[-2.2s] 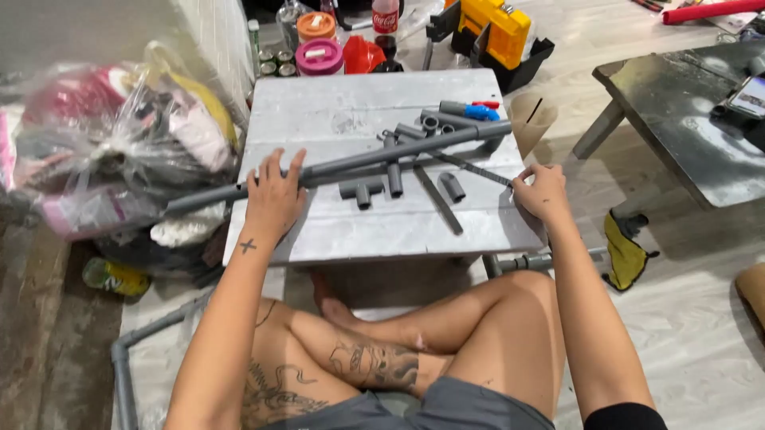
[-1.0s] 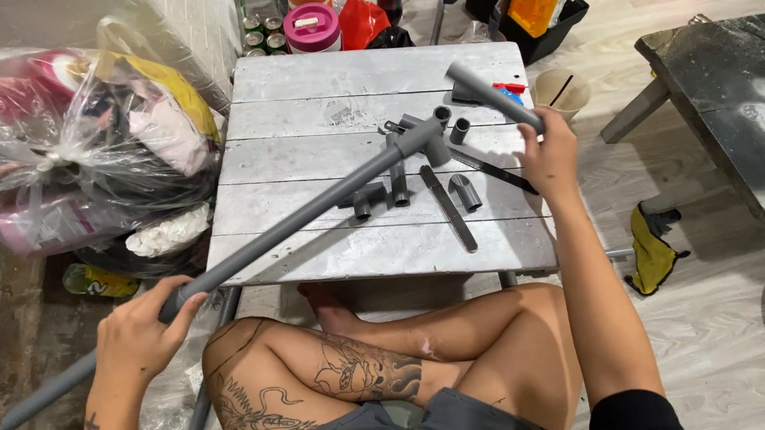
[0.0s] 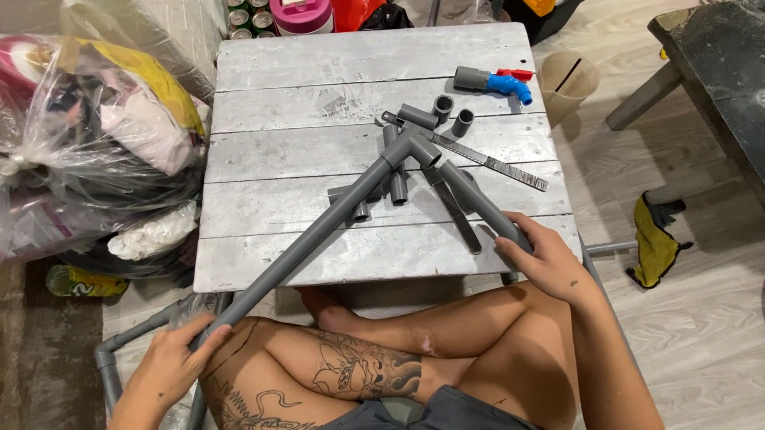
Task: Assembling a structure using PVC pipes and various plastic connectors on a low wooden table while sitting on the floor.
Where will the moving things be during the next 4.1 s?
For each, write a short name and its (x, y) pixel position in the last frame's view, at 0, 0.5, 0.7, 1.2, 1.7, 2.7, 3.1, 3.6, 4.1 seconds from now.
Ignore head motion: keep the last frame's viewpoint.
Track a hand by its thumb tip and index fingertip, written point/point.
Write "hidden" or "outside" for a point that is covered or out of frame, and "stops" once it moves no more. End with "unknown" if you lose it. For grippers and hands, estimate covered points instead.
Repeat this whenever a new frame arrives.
long gray PVC pipe with drilled holes: (215, 328) (234, 385) (249, 396) (267, 399) (326, 329) (318, 345) (316, 347) (322, 355) (326, 366)
medium-length gray PVC pipe: (485, 208) (490, 232) (498, 244) (521, 255) (531, 261) (534, 268) (534, 267) (546, 283) (545, 300)
gray PVC elbow connector: (409, 145) (420, 174) (436, 195) (464, 204) (471, 202) (492, 215) (495, 216) (508, 229) (519, 251)
left hand: (225, 325)/(227, 332) (250, 383)/(246, 367) (267, 396)/(254, 378) (286, 397)/(281, 363) (357, 310)/(355, 282) (460, 245)/(476, 201) (463, 248)/(477, 201) (486, 253)/(479, 234) (483, 268)/(490, 263)
right hand: (499, 240)/(490, 224) (513, 265)/(503, 241) (528, 284)/(519, 257) (544, 294)/(537, 271) (552, 300)/(547, 274) (545, 304)/(545, 279) (546, 288)/(543, 295) (540, 317)/(553, 295) (536, 334)/(563, 341)

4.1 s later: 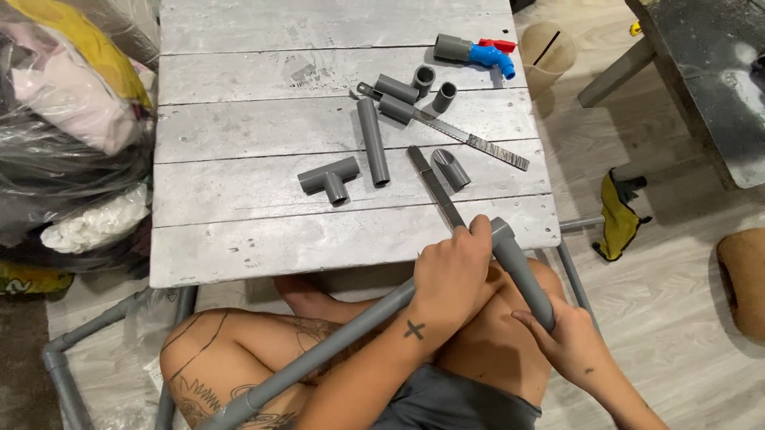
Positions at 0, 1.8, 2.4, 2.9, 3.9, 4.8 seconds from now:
long gray PVC pipe with drilled holes: (305, 362) (331, 265) (347, 136) (359, 44) outside outside
medium-length gray PVC pipe: (526, 283) hidden hidden (490, 335) (450, 184) (509, 208)
gray PVC elbow connector: (500, 234) (666, 410) (510, 371) (440, 354) (365, 199) (409, 260)
left hand: (465, 253)/(472, 248) (578, 347)/(581, 330) (404, 181)/(393, 138) (396, 92)/(397, 110) outside outside

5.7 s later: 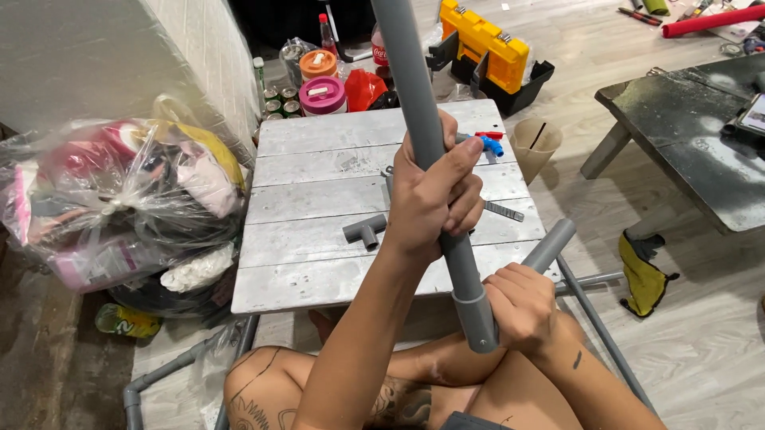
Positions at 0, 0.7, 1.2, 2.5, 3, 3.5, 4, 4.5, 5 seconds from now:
long gray PVC pipe with drilled holes: (411, 78) (403, 83) (373, 86) outside outside outside (429, 107) (469, 147) (474, 160)
medium-length gray PVC pipe: (532, 266) (500, 297) (496, 246) (364, 77) (347, 75) (426, 102) (579, 289) (587, 333) (580, 352)
gray PVC elbow connector: (479, 328) (439, 319) (435, 262) (330, 97) (315, 94) (381, 120) (505, 302) (514, 333) (514, 349)
left hand: (475, 135)/(460, 138) (442, 184)/(427, 178) (364, 132)/(383, 136) (355, 164)/(355, 184) (356, 165)/(353, 184) (352, 160)/(353, 177) (249, 228)/(245, 225) (264, 260)/(246, 258) (268, 264)/(245, 255)
right hand: (478, 291)/(483, 299) (512, 298)/(520, 293) (524, 232)/(527, 238) (379, 66)/(379, 66) (359, 67)/(359, 69) (451, 96)/(460, 102) (588, 286)/(591, 276) (585, 320)/(602, 328) (582, 338)/(602, 356)

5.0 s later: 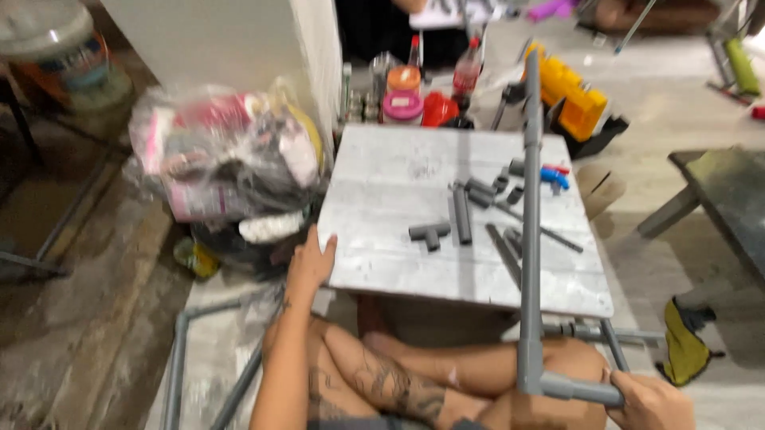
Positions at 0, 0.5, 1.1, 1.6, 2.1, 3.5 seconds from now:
long gray PVC pipe with drilled holes: (532, 191) (565, 198) (572, 204) (551, 198) stops
medium-length gray PVC pipe: (604, 394) (601, 413) (593, 400) (573, 377) (570, 374) (563, 377)
gray PVC elbow connector: (535, 376) (551, 407) (557, 398) (541, 377) (541, 373) (533, 372)
gray PVC tee connector: (430, 233) (430, 233) (442, 236) (457, 253) stops
left hand: (333, 237)/(313, 227) (396, 225)/(392, 204) (411, 238)/(425, 206) (460, 245)/(448, 213) (408, 211)/(396, 189) (257, 268)/(260, 270)
right hand: (608, 382)/(625, 403) (594, 387)/(610, 418) (584, 373)/(595, 406) (565, 354)/(576, 384) (563, 353)/(573, 381) (555, 354)/(565, 386)

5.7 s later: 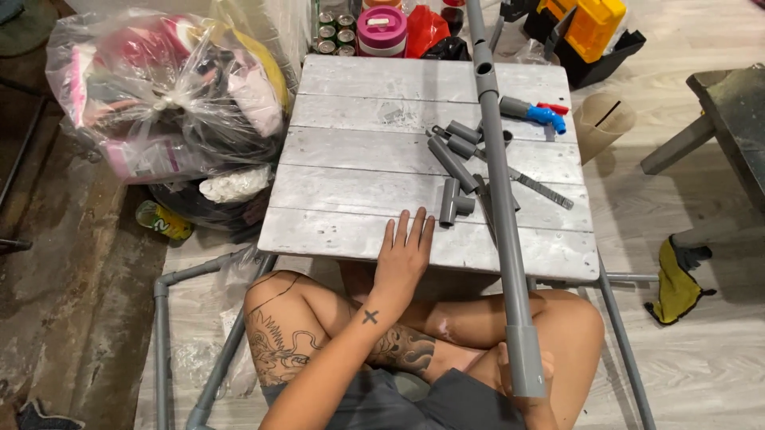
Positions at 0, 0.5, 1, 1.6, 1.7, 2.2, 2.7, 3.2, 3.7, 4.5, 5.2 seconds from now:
long gray PVC pipe with drilled holes: hidden hidden (498, 145) (401, 113) (367, 115) (297, 120) (190, 196) (151, 178) (112, 211) (126, 267) (45, 311)
medium-length gray PVC pipe: hidden hidden hidden (455, 367) (449, 362) (465, 311) (517, 271) (477, 290) (451, 292) (470, 327) (592, 271)
gray PVC elbow connector: hidden hidden (514, 364) (409, 361) (402, 363) (429, 352) (464, 354) hidden hidden hidden (523, 237)
left hand: (413, 251)/(430, 219) (389, 275)/(419, 237) (167, 287)/(179, 257) (313, 235)/(343, 193) (348, 201)/(361, 164) (365, 197)/(368, 212) (333, 242)/(339, 289) (294, 269)/(298, 307) (270, 281)/(256, 326) (220, 334)/(240, 345) (215, 292)/(211, 335)

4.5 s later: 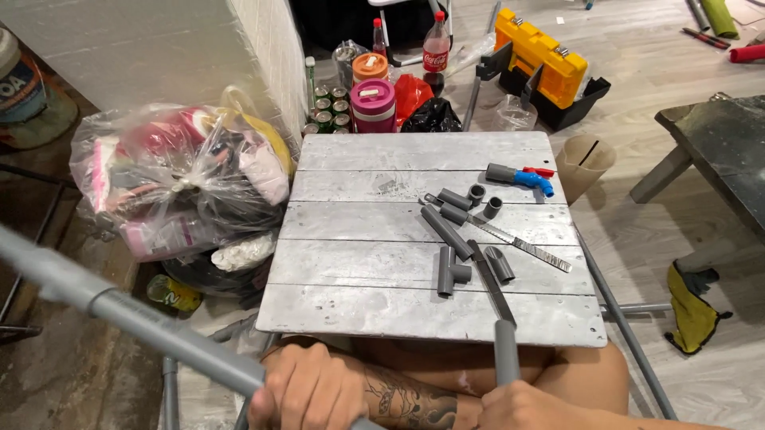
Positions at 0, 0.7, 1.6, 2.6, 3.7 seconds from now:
long gray PVC pipe with drilled holes: (173, 340) (84, 393) (193, 313) (289, 334) (524, 78)
medium-length gray PVC pipe: (508, 370) (607, 300) (523, 259) stops
gray PVC elbow connector: hidden (533, 275) (473, 226) stops
left hand: (265, 400)/(277, 411) (245, 358)/(241, 404) (401, 313)/(392, 343) (133, 375)/(122, 383) (321, 273)/(325, 256)
right hand: outside (541, 304)/(552, 288) (418, 356)/(413, 348) (523, 255)/(522, 255) (554, 178)/(574, 194)

